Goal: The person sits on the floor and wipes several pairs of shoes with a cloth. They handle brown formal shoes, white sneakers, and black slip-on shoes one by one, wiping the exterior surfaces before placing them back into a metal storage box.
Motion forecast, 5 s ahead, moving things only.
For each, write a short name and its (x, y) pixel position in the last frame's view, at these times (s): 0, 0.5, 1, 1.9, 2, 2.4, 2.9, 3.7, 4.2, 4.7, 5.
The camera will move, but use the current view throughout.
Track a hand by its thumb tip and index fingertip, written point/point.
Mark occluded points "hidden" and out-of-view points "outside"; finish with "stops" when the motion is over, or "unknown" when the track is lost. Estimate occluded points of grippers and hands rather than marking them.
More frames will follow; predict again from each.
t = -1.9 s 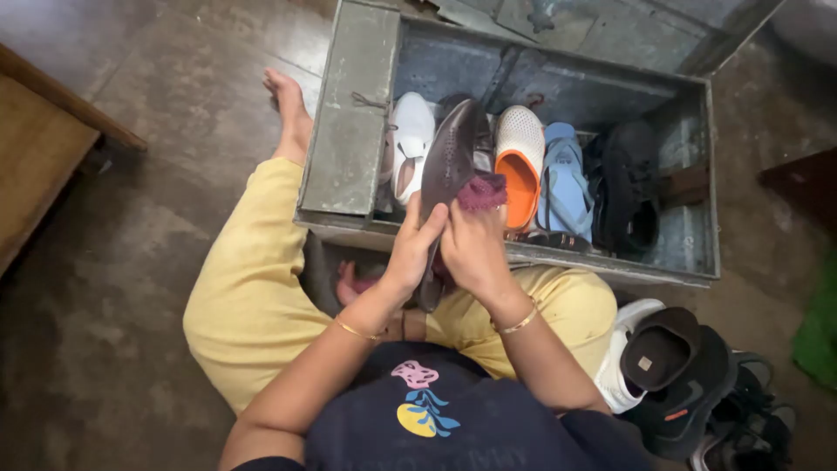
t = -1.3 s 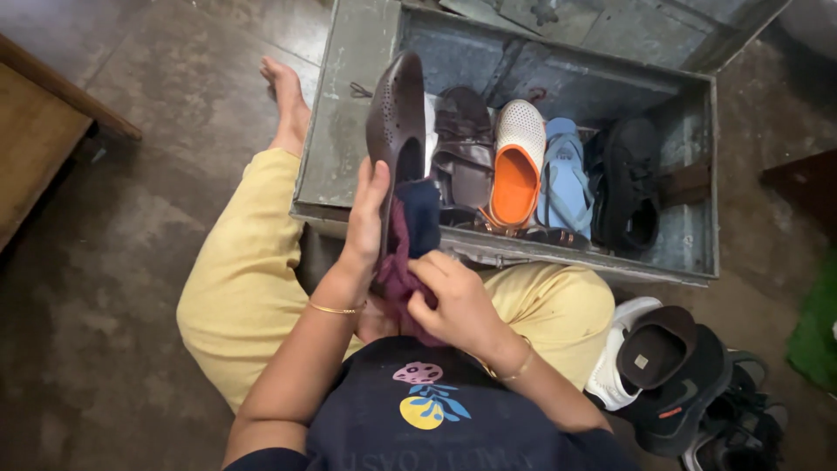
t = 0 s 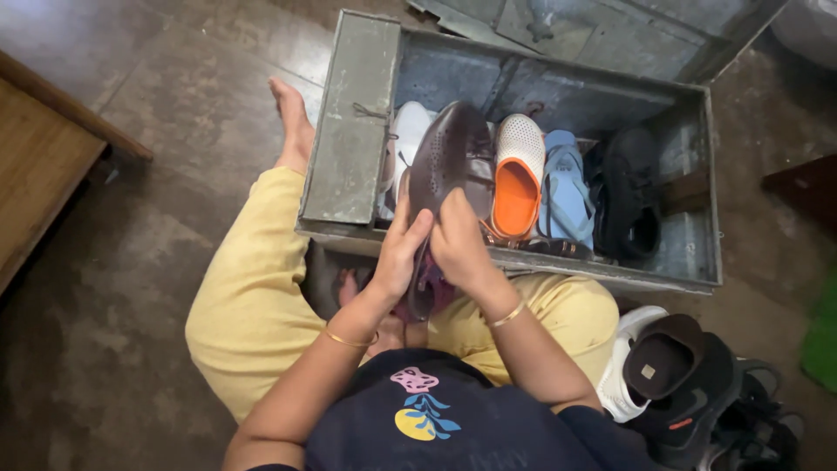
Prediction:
dark brown perforated slip-on shoe: (442, 183) (403, 182) (429, 282) (415, 189) (402, 183) (435, 179) (433, 198) (431, 192) (458, 215) (452, 214) (442, 216)
navy and maroon cloth: (432, 281) (416, 303) (446, 212) (407, 252) (394, 284) (424, 258) (416, 280) (494, 228) (498, 173) (483, 194) (458, 222)
left hand: (425, 210)/(413, 170) (377, 189)/(409, 195) (414, 225)/(444, 211) (383, 197)/(431, 204) (365, 189)/(425, 197) (391, 198)/(432, 192) (409, 215)/(424, 191) (418, 219)/(402, 174) (459, 251)/(410, 174) (456, 251)/(410, 169) (456, 256)/(415, 176)
right hand: (430, 217)/(424, 186) (429, 321)/(395, 274) (451, 196)/(466, 155) (410, 266)/(400, 246) (406, 294)/(394, 286) (432, 235)/(426, 216) (437, 252)/(435, 236) (541, 204)/(544, 182) (491, 160)/(503, 136) (489, 178)/(487, 162) (460, 203)/(457, 189)

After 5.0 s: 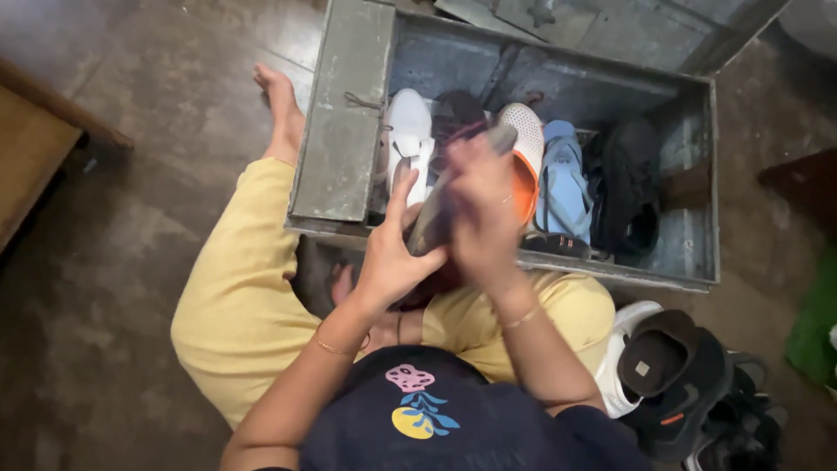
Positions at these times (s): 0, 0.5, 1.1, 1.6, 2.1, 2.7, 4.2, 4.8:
dark brown perforated slip-on shoe: (438, 209) (462, 219) (439, 225) (439, 225) (420, 213) (403, 196) (438, 160) (402, 197)
navy and maroon cloth: (455, 216) (488, 196) (472, 203) (492, 211) (464, 260) (394, 318) (391, 243) (470, 226)
left hand: (452, 250)/(410, 167) (448, 269)/(444, 212) (407, 224)/(452, 233) (392, 217)/(450, 237) (365, 207)/(436, 230) (359, 190)/(427, 202) (385, 210)/(412, 200) (348, 183)/(427, 199)
right hand: (457, 196)/(453, 182) (515, 153)/(517, 130) (490, 193)/(469, 163) (524, 207)/(537, 174) (502, 245)/(495, 222) (411, 299)/(392, 288) (404, 252)/(396, 200) (511, 208)/(512, 179)

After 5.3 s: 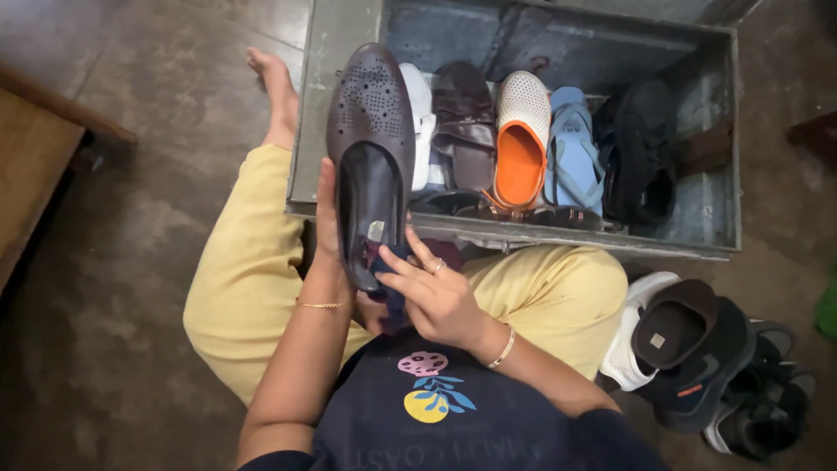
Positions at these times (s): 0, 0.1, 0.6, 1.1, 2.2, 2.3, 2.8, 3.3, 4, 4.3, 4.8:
dark brown perforated slip-on shoe: (370, 160) (379, 161) (463, 159) (763, 304) (702, 342) stops
navy and maroon cloth: (399, 281) (410, 290) (429, 283) (448, 276) (448, 276) (448, 276) (448, 276) (448, 276) (464, 286) (476, 294) (435, 152)
white loafer: (418, 124) (418, 124) (418, 124) (418, 124) (406, 104) (407, 108) (408, 111) (461, 100) (396, 175) (383, 167) (426, 258)
left hand: (320, 163)/(385, 167) (334, 166)/(394, 177) (427, 165)/(480, 174) (540, 371)/(593, 331) (432, 179)/(416, 175) (431, 173)/(415, 175) (429, 169)/(414, 176) (379, 124)/(441, 120) (340, 160)/(427, 149) (327, 153)/(409, 148) (401, 194)/(439, 197)
right hand: (414, 289)/(386, 273) (430, 308)/(413, 290) (476, 275)/(494, 274) (720, 302)/(759, 292) (422, 175)/(408, 155) (410, 179)/(398, 157) (408, 160)/(413, 137) (466, 181)/(487, 193) (437, 274)/(438, 267) (471, 269)/(465, 263) (421, 189)/(481, 89)

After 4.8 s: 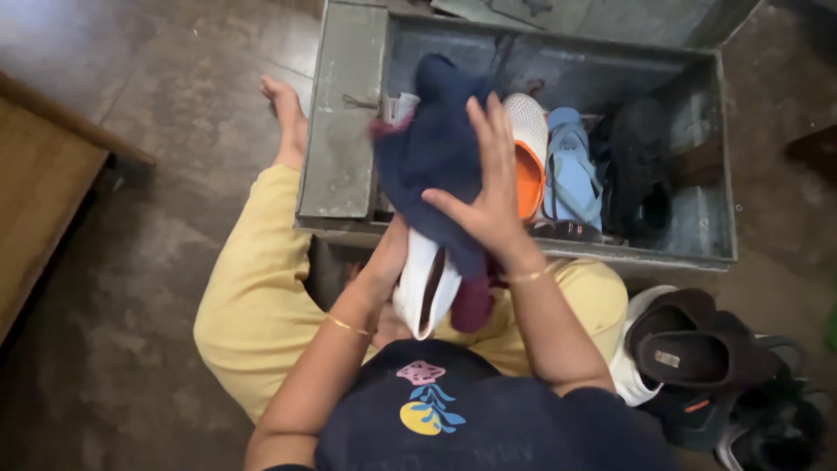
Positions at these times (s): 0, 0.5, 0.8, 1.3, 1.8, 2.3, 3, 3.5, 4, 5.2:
navy and maroon cloth: (434, 164) (504, 216) (473, 177) (525, 183) (482, 132) (521, 98) (503, 141) (436, 187) (451, 233) (393, 287)
white loafer: (426, 268) (441, 190) (434, 245) (444, 208) (438, 240) (454, 234) (450, 246) (435, 225) (401, 179) (397, 154)
left hand: (403, 206)/(440, 210) (411, 186)/(461, 193) (413, 203)/(440, 227) (406, 195)/(451, 199) (413, 211)/(453, 208) (423, 216)/(467, 220) (433, 222)/(460, 208) (412, 211)/(431, 205) (361, 182)/(419, 173) (341, 172)/(401, 171)
right hand: (421, 199)/(477, 106) (516, 229)/(533, 183) (443, 227)/(479, 175) (524, 215)/(530, 172) (458, 186)/(458, 161) (512, 121)/(530, 98) (511, 132)/(517, 114) (434, 230)/(438, 196) (430, 230)/(453, 200) (426, 328)/(411, 309)

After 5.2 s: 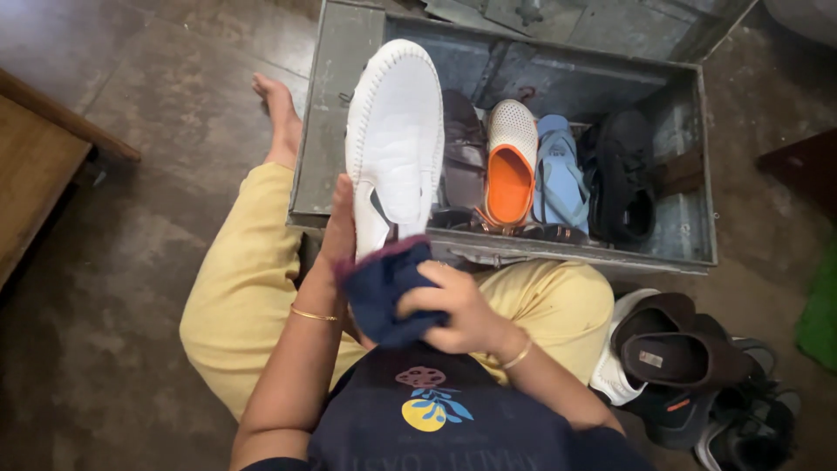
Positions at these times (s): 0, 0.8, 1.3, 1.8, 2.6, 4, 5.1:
navy and maroon cloth: (390, 290) (420, 266) (416, 235) (483, 129) (515, 116) hidden (433, 283)
white loafer: (395, 157) (406, 162) (413, 174) (428, 267) (437, 233) (406, 162) (713, 340)
left hand: (339, 174)/(398, 174) (354, 174)/(413, 179) (368, 188)/(408, 191) (447, 237)/(435, 199) (434, 236)/(440, 212) (399, 175)/(425, 169) (569, 284)/(577, 259)
right hand: (422, 332)/(407, 313) (441, 290)/(438, 276) (427, 277)/(421, 252) (436, 166)/(440, 152) (454, 148)/(478, 110) (436, 318)/(459, 265) (635, 311)/(665, 326)

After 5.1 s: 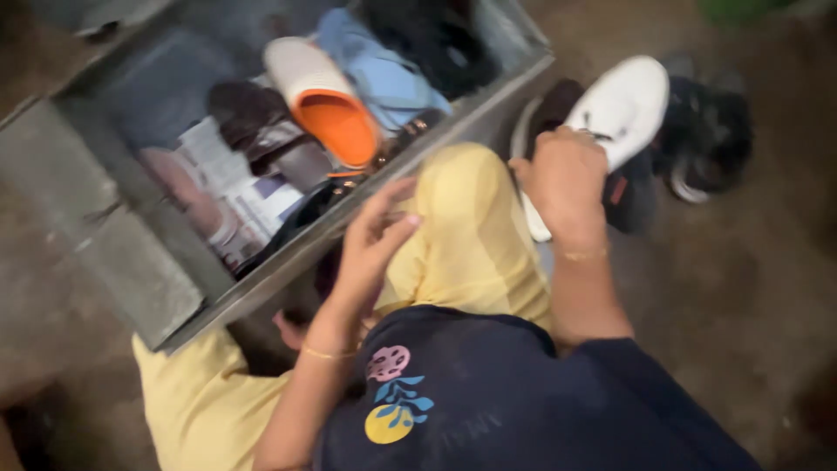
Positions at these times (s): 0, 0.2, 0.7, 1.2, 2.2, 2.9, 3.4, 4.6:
navy and maroon cloth: (333, 272) (333, 272) (333, 272) (333, 272) (333, 272) (333, 272) (349, 295) (237, 268)
white loafer: (608, 124) (612, 145) stops
brown leather strap sandal: (268, 135) (268, 135) (268, 135) (268, 135) (252, 132) (201, 206) (102, 322) (186, 198)
left hand: (409, 218)/(407, 183) (402, 219)/(392, 182) (267, 201)/(223, 178) (280, 209)/(257, 201) (258, 197)/(250, 213) (185, 227)/(218, 172) (45, 396)/(136, 285) (163, 256)/(216, 214)
right hand: (507, 172)/(541, 165) (413, 180)/(430, 166) (283, 178)/(278, 162) (284, 173)/(231, 145) (274, 154)/(253, 131) (202, 220)/(175, 210) (339, 336)/(307, 303) (229, 298)/(181, 248)

